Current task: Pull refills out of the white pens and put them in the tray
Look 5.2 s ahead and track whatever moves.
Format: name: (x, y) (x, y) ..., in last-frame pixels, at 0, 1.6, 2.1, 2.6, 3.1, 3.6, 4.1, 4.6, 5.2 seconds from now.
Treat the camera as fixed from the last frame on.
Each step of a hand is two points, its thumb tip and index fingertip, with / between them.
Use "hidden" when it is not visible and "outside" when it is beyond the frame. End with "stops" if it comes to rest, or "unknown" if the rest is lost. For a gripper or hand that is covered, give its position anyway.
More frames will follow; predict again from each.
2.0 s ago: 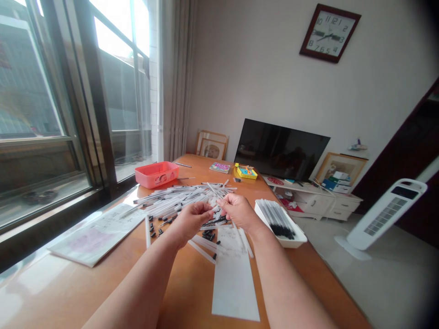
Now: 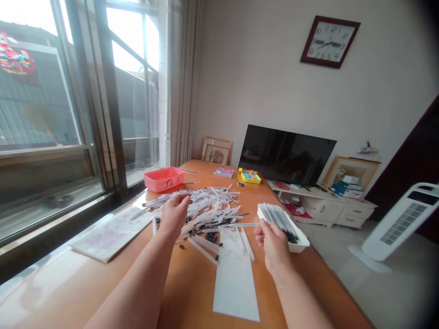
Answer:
white pen: (247, 225) (257, 218) (260, 218) (258, 219) (246, 217) (235, 217) (235, 226) (237, 227) (232, 221)
left hand: (193, 196)/(192, 196) (193, 208)/(197, 205) (196, 210)/(199, 208) (197, 213)/(198, 211) (213, 204)/(211, 205) (214, 212)/(213, 210) (220, 214)/(217, 213) (224, 213)/(220, 214) (216, 209)/(213, 208)
right hand: (261, 218)/(260, 225) (273, 213)/(267, 221) (274, 213)/(267, 221) (272, 213)/(266, 221) (260, 216)/(255, 219) (255, 218)/(250, 220) (240, 228)/(239, 229) (242, 227)/(241, 230) (247, 223)/(243, 232)

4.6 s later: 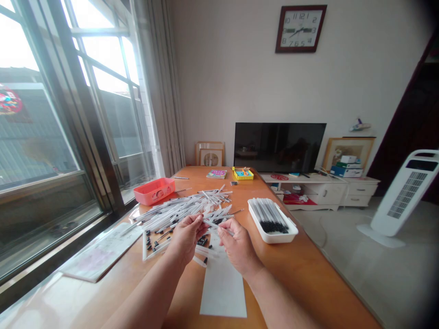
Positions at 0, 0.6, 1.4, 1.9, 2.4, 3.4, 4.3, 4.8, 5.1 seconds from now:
white pen: (218, 228) (214, 223) (273, 210) (275, 210) hidden hidden hidden hidden hidden
left hand: (205, 216)/(202, 218) (198, 214)/(196, 213) (182, 212)/(181, 211) (174, 211)/(173, 210) unknown
right hand: (220, 228)/(220, 231) (226, 223)/(224, 232) (274, 212)/(274, 215) (268, 215)/(269, 220) (269, 213)/(270, 215) (241, 217)/(239, 221) (233, 231)/(230, 234) stops

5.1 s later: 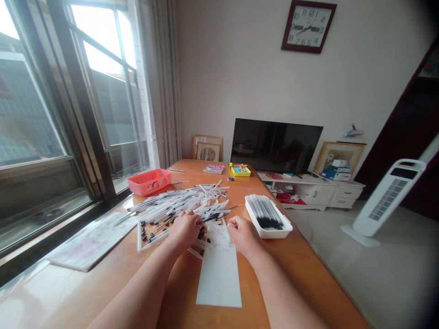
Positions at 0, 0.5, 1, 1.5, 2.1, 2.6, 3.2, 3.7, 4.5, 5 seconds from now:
white pen barrel: (226, 227) (224, 218) (234, 214) (237, 215) (251, 227) (253, 209) (253, 206) (249, 209) (250, 209) (237, 213)
thin pen refill: hidden hidden hidden hidden (211, 209) (222, 209) (223, 211) (222, 211) (222, 213) (219, 218)
left hand: (199, 225)/(202, 226) (214, 223)/(214, 225) (210, 222)/(212, 223) (206, 222)/(207, 222) (199, 212)/(200, 213) (203, 214)/(203, 217) (205, 217)/(206, 219) (204, 218)/(205, 221) (205, 218)/(206, 220) (213, 221)/(212, 223)
right hand: (232, 224)/(229, 227) (230, 215)/(231, 216) (247, 208)/(248, 212) (249, 207)/(251, 211) (247, 207)/(245, 207) (253, 203)/(250, 205) (248, 204)/(248, 207) (244, 207)/(243, 210) (244, 208)/(243, 210) (233, 211)/(233, 214)

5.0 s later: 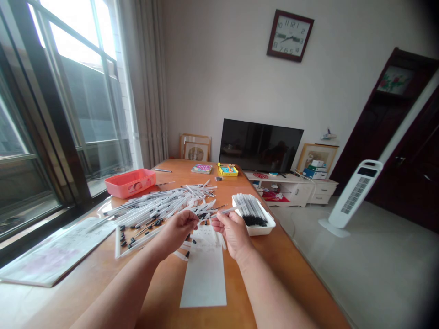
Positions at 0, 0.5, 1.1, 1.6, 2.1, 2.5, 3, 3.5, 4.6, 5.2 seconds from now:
white pen barrel: (222, 213) (219, 213) (210, 215) (216, 216) (216, 218) (214, 217) (202, 219) (213, 219) (199, 224) (199, 224)
small black pen tip: hidden hidden hidden (194, 241) (203, 223) (206, 221) hidden hidden hidden hidden
left hand: (198, 222)/(198, 224) (206, 223)/(204, 221) (206, 227)/(201, 225) (193, 237)/(190, 241) (205, 227)/(206, 225) (207, 223)/(211, 221) (196, 213)/(195, 219) (194, 238)/(190, 241) (187, 209)/(186, 210) (189, 208)/(190, 211)
right hand: (218, 211)/(218, 215) (211, 216)/(209, 220) (208, 219)/(207, 223) (215, 217)/(214, 218) (216, 217)/(215, 218) (211, 216)/(210, 220) (207, 225)/(204, 222) (215, 221)/(212, 225) (203, 231)/(201, 236) (204, 230)/(202, 236)

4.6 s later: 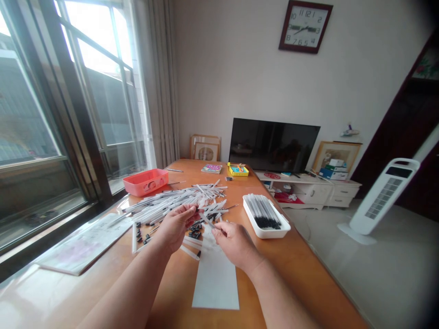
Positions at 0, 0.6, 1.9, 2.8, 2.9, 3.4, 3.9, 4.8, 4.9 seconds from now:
right hand: (215, 231)/(212, 235) (215, 230)/(214, 235) (211, 225)/(208, 232) (213, 221)/(209, 233) (212, 222)/(209, 232) stops

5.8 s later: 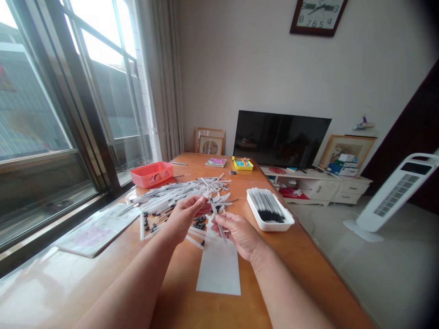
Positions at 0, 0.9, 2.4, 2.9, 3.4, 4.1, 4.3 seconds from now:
white pen barrel: (217, 220) (235, 210) (234, 205) stops
left hand: (207, 201)/(209, 205) (209, 225)/(212, 226) (219, 214)/(220, 217) (220, 214)/(221, 217) (221, 214)/(223, 217) (221, 213)/(220, 217) (219, 214)/(219, 215)
right hand: (217, 216)/(214, 221) (234, 205)/(235, 210) (234, 202)/(233, 206) (234, 202)/(233, 206) (234, 201)/(234, 207) (236, 201)/(237, 205) (251, 196)/(250, 200)

